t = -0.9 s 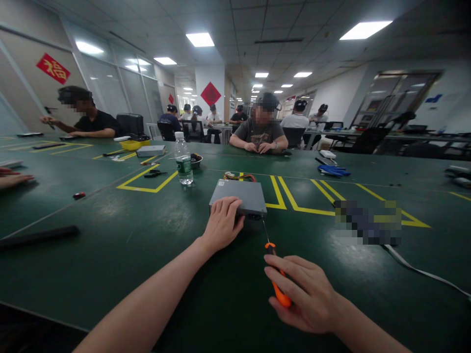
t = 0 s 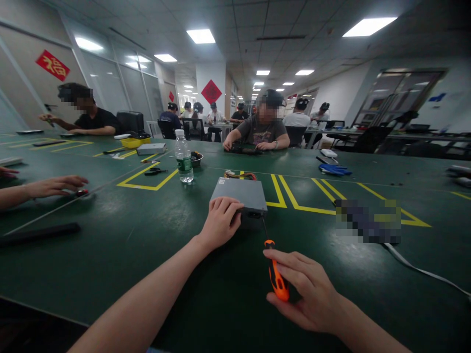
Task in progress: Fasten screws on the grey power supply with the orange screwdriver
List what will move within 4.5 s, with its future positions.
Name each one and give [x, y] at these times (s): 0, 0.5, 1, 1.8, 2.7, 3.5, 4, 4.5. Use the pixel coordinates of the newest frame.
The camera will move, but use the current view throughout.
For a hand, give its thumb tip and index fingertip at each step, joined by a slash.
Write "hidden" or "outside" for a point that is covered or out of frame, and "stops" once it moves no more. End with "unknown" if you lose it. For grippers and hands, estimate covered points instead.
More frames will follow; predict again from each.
right hand: [276, 296]/[272, 272] [264, 303]/[260, 277] [263, 297]/[261, 279] [270, 303]/[267, 273] [262, 298]/[258, 282] [270, 273]/[269, 270] [273, 274]/[268, 270] [280, 265]/[270, 263]

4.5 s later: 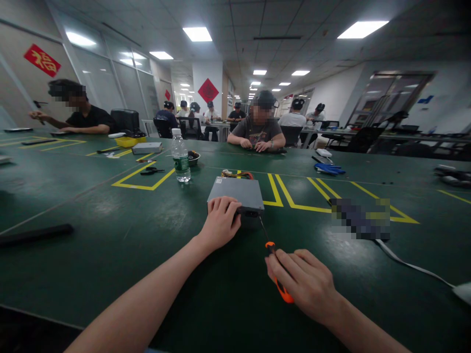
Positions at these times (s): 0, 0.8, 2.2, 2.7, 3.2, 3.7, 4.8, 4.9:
orange and black screwdriver: [274, 256] [273, 257] [275, 259] [275, 259] [259, 256] [257, 255] [249, 251] [248, 252]
left hand: [237, 216]/[242, 207] [237, 216]/[241, 207] [238, 213]/[239, 207] [238, 213]/[239, 206] [238, 213]/[239, 207] [239, 215]/[241, 207] [240, 216]/[244, 216] [240, 216]/[244, 216]
right hand: [276, 262]/[266, 261] [275, 274]/[266, 264] [269, 254]/[274, 258] [273, 249]/[270, 259] [257, 246]/[257, 258] [253, 244]/[256, 255] [253, 305]/[231, 288] [255, 295]/[231, 291]

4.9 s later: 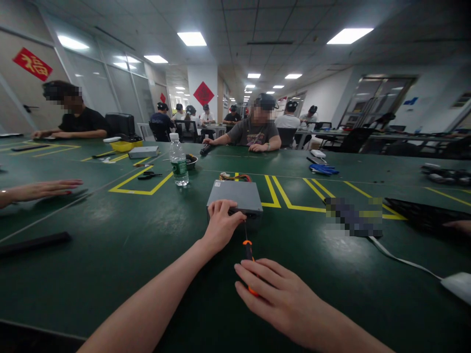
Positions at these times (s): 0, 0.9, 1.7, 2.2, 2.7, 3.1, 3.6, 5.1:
orange and black screwdriver: [249, 254] [252, 252] [252, 254] [251, 252] [246, 253] [245, 254] [246, 253] [272, 253]
left hand: [239, 218]/[243, 218] [238, 218]/[243, 203] stops
right hand: [257, 296]/[233, 293] [250, 276]/[245, 268] [251, 271]/[245, 261] [251, 274]/[241, 275] [243, 292]/[244, 282] [242, 291]/[240, 282] [240, 290]/[245, 280] [268, 264]/[263, 259]

